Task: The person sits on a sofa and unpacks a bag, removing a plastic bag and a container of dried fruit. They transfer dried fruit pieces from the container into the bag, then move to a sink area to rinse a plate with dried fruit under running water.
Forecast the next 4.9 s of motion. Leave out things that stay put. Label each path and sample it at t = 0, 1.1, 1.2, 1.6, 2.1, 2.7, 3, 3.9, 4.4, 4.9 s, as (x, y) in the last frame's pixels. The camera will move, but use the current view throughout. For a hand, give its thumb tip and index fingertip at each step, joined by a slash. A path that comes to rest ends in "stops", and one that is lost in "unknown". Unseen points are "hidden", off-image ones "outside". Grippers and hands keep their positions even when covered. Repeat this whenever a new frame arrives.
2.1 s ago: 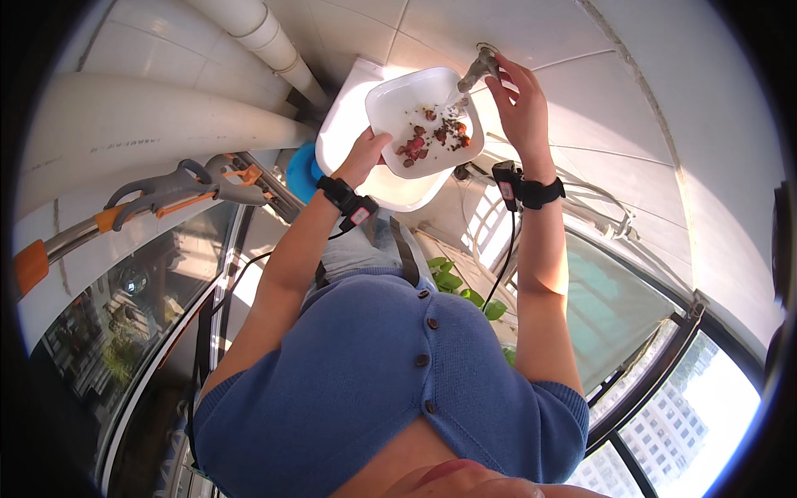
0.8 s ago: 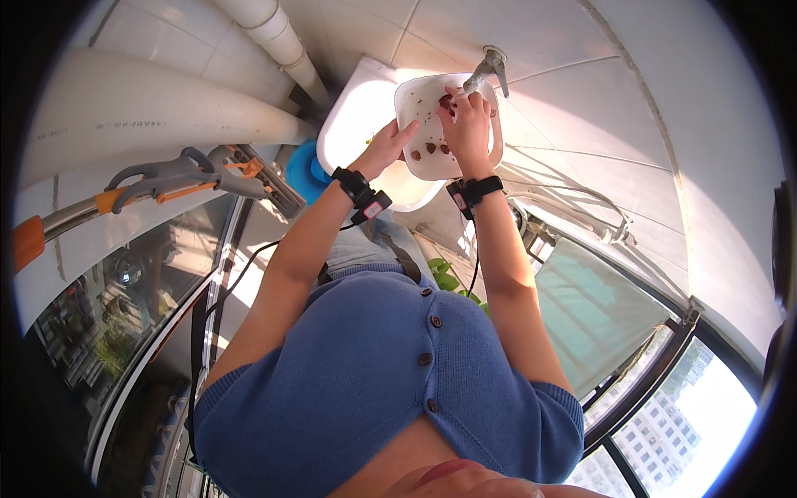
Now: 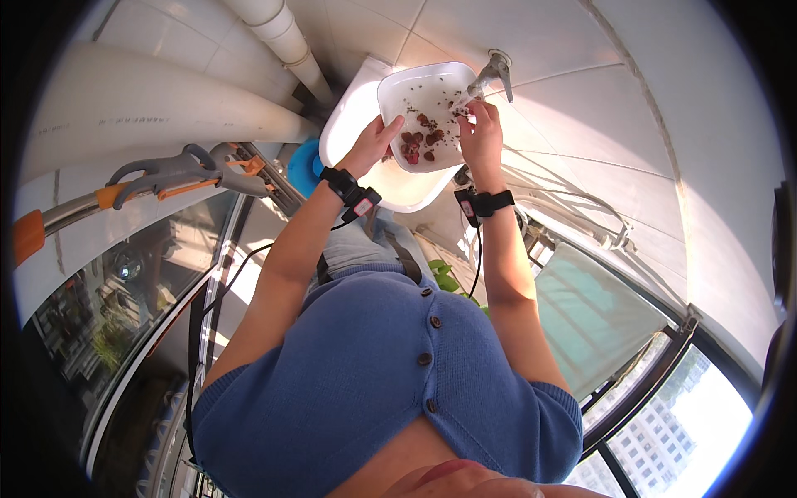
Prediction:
white square plate: (428, 116) (423, 115) (420, 114) (422, 114) (407, 114) (389, 120) (393, 121) (399, 116) (399, 118) (390, 110)
metal faucet handle: (506, 82) (506, 82) (506, 82) (502, 79) (492, 70) stops
bunch of red dried fruit: (421, 141) (432, 128) (428, 131) (439, 127) (427, 126) (411, 131) (403, 133) (398, 136) (411, 134) (411, 127)
left hand: (401, 118)/(407, 119) (392, 119)/(399, 118) (390, 119)/(396, 118) (390, 122)/(395, 118) (375, 126)/(377, 117) unknown
right hand: (454, 120)/(460, 101) (435, 133)/(423, 115) (442, 131)/(430, 115) (497, 99)/(505, 99) (470, 140)/(474, 119) (447, 142)/(441, 121) (424, 145)/(415, 121) (411, 162)/(406, 117) (419, 141)/(400, 123) (472, 130)/(459, 108)

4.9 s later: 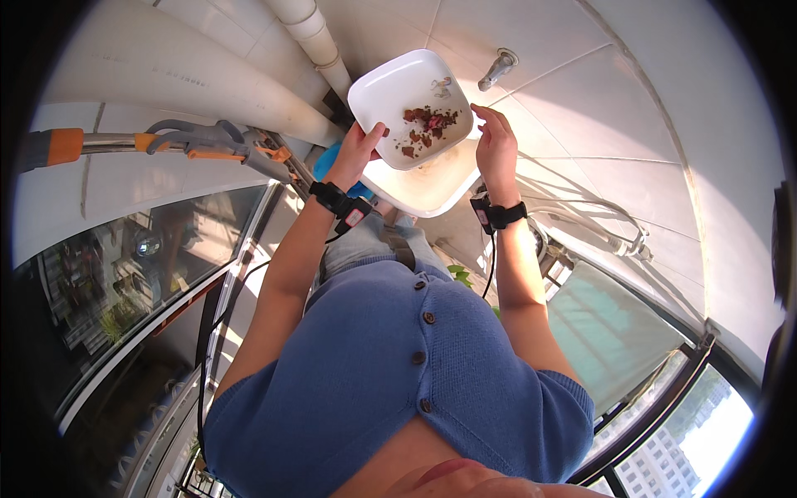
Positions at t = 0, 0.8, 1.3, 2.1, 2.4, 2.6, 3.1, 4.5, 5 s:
white square plate: (410, 108) (394, 102) (394, 101) (402, 95) (406, 91) (404, 88) (400, 85) (410, 92) (407, 91)
bunch of red dried fruit: (430, 126) (428, 108) (431, 116) (434, 117) (443, 111) (442, 107) (440, 107) (432, 118) (430, 117)
left hand: (381, 123)/(382, 117) (366, 117)/(367, 111) (370, 115)/(369, 108) (382, 106)/(379, 101) (380, 100)/(377, 96) (378, 97)/(375, 94) (379, 95)/(373, 91) (395, 99)/(384, 92) (393, 102)/(381, 93)
right hand: (487, 129)/(474, 106) (477, 161)/(477, 138) (439, 126)/(440, 102) (437, 123)/(437, 107) (469, 118)/(460, 91) (474, 119)/(471, 90) (436, 122)/(459, 93) (413, 135)/(440, 106) (410, 134)/(439, 105)

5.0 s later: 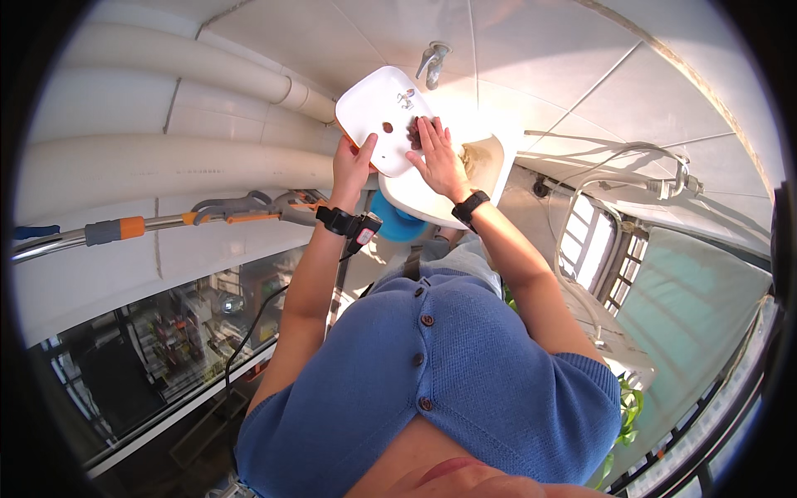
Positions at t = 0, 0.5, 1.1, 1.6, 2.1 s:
white square plate: (385, 120) (377, 118) (369, 116) (343, 182) (285, 313)
bunch of red dried fruit: (416, 133) (407, 129) (399, 125) (383, 164) (307, 299)
left hand: (372, 133)/(367, 130) (366, 137)/(358, 132) (355, 140)/(348, 132) (314, 224)/(330, 206) (287, 349)/(294, 330)
right hand: (405, 155)/(423, 119) (398, 153)/(414, 116) (392, 149)/(409, 109) (469, 109)/(447, 114) (432, 183)/(422, 163)

